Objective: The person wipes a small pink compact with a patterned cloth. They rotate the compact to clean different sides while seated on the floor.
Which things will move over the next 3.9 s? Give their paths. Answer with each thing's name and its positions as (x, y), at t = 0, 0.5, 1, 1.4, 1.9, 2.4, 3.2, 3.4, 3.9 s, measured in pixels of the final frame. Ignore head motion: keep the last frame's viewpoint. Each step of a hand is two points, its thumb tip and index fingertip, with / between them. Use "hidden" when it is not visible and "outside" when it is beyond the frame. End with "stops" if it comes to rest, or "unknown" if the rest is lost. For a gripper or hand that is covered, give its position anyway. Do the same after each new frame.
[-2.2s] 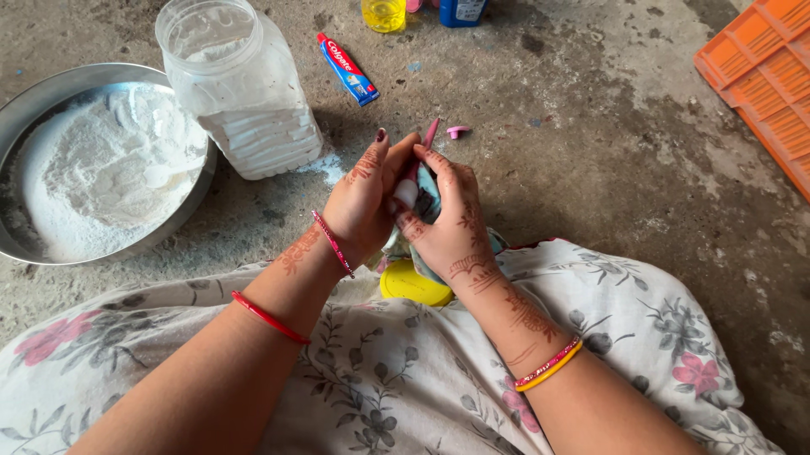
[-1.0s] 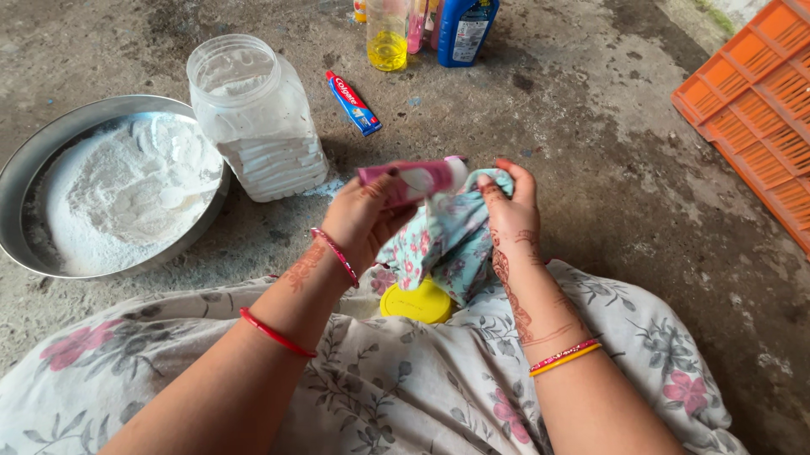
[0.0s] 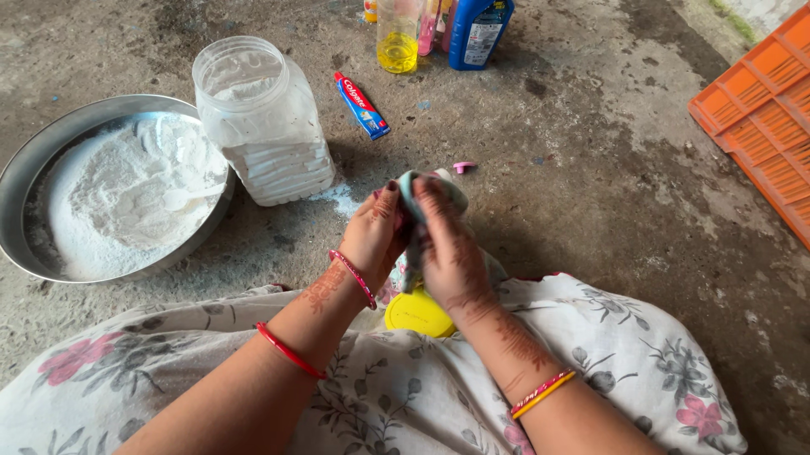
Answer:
pink tube with white cap: (400, 206) (423, 200) (426, 200) (413, 197) (422, 194) (423, 193) (425, 196) (411, 190) (416, 193)
light blue floral cloth: (414, 230) (436, 244) (437, 247) (419, 245) (412, 249) (407, 252) (429, 249) (411, 249) (423, 246)
left hand: (389, 183)/(411, 188) (401, 193)/(418, 191) (403, 195)/(421, 193) (399, 192)/(420, 185) stops
right hand: (428, 230)/(423, 181) (455, 204)/(458, 174) (456, 197)/(464, 175) (436, 215)/(438, 184) (426, 229)/(427, 191) (419, 231)/(423, 194) (448, 203)/(458, 170) (426, 228)/(427, 185) (445, 210)/(450, 172)

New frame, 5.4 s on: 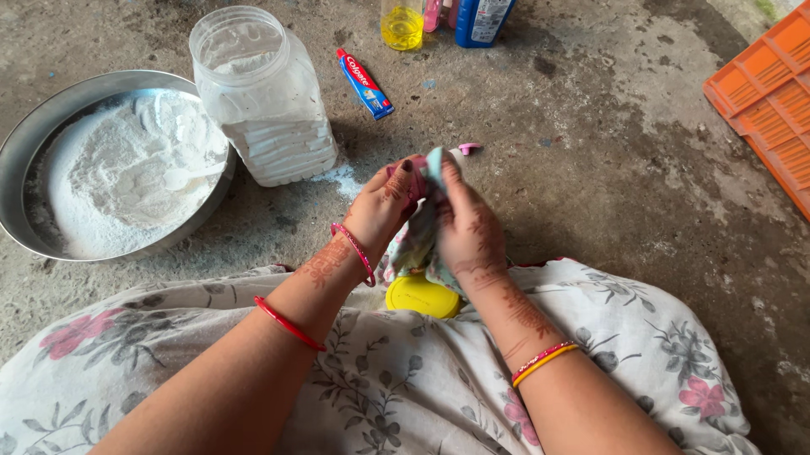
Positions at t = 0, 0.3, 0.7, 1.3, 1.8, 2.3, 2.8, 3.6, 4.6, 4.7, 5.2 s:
pink tube with white cap: (418, 176) (418, 179) (434, 179) (433, 178) (422, 176) (416, 177) (426, 177) (438, 195) (431, 186) stops
light blue floral cloth: (421, 229) (420, 229) (437, 232) (435, 231) (426, 228) (415, 230) (409, 234) (438, 238) stops
left hand: (404, 171)/(421, 166) (405, 169)/(426, 162) (415, 173)/(431, 167) (414, 170)/(431, 164) (406, 170)/(425, 165) (407, 170)/(425, 165) (405, 177)/(419, 173) (432, 212)/(445, 184) (410, 180)/(427, 169) stops
right hand: (442, 198)/(446, 153) (441, 204)/(442, 158) (462, 184)/(473, 149) (458, 185)/(468, 153) (448, 193)/(454, 149) (434, 210)/(438, 164) (425, 218)/(429, 171) (465, 190)/(468, 162) (459, 195)/(467, 165) stops

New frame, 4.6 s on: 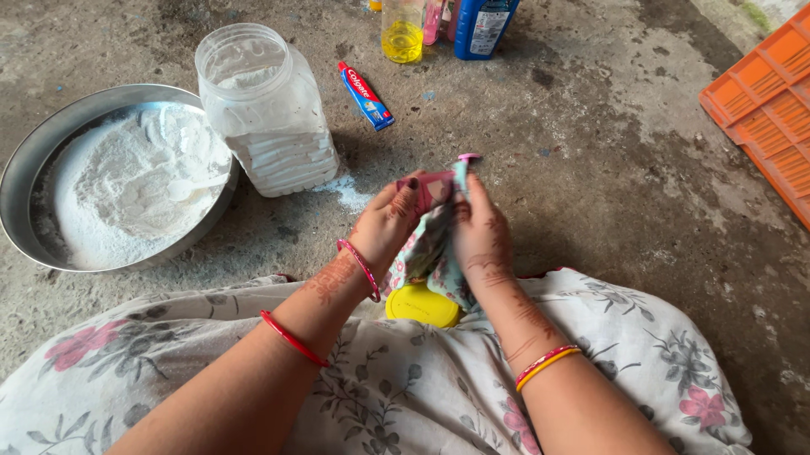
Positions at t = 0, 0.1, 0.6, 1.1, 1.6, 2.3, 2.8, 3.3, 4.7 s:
right hand: (458, 200)/(466, 170) (458, 196)/(466, 161) (455, 198)/(464, 166) (459, 202)/(466, 172) (444, 211)/(447, 168) (455, 197)/(459, 169) (459, 200)/(464, 171) (453, 206)/(456, 175) (445, 214)/(443, 170)

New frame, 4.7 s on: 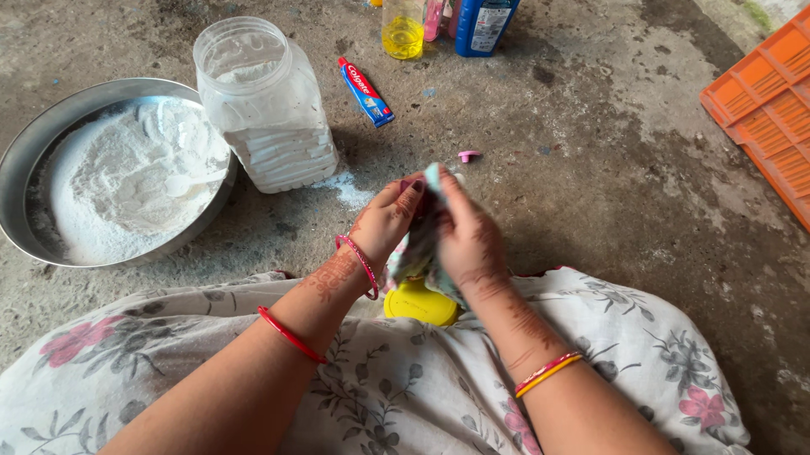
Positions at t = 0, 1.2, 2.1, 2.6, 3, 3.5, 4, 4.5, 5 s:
pink tube with white cap: (421, 193) (424, 193) (437, 193) (434, 195) (426, 195) (429, 192) (438, 190) stops
light blue floral cloth: (421, 239) (423, 238) (436, 239) (429, 238) (415, 244) (428, 237) (437, 236) stops
right hand: (445, 212)/(443, 168) (448, 211)/(446, 167) (461, 192)/(465, 165) (450, 197)/(451, 166) (431, 221)/(437, 169) (452, 206)/(452, 161) (462, 191)/(466, 161) stops

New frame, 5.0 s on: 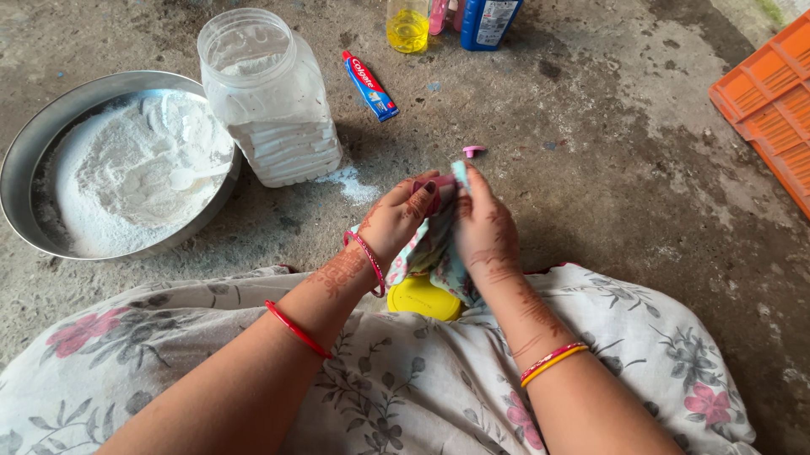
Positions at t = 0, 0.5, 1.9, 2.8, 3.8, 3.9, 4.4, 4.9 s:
pink tube with white cap: (440, 193) (437, 192) (427, 189) (435, 190) (428, 185) stops
light blue floral cloth: (438, 238) (432, 236) (421, 235) (434, 234) (419, 236) stops
right hand: (463, 192)/(467, 163) (454, 193)/(458, 159) (444, 214)/(446, 163) (460, 194)/(463, 157) (437, 213)/(437, 162) (450, 205)/(447, 159) (439, 211)/(436, 161) (445, 212)/(442, 160)

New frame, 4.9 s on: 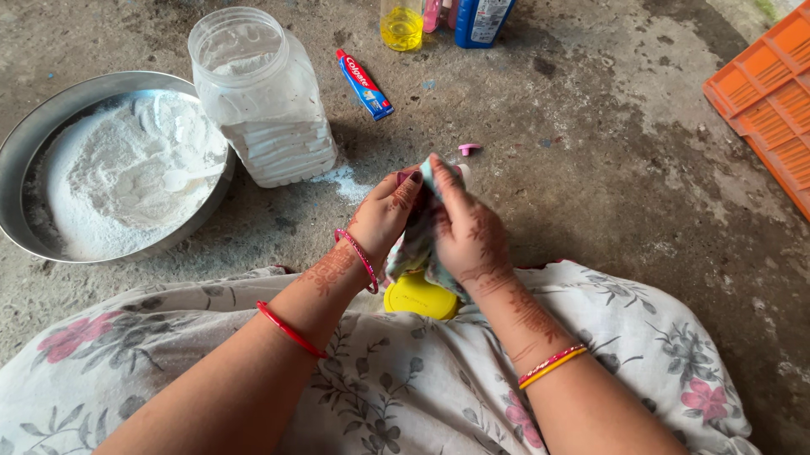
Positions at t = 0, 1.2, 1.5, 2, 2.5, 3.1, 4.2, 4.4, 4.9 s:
light blue floral cloth: (419, 230) (417, 230) (434, 233) (426, 231) (417, 232) (420, 232) (419, 233) (437, 236) (436, 236)
right hand: (442, 211)/(438, 158) (440, 212)/(434, 157) (456, 193)/(458, 152) (449, 200)/(448, 150) (436, 213)/(431, 160) (443, 211)/(437, 159) (440, 215)/(434, 163) (463, 191)/(466, 149) (463, 198)/(468, 156)

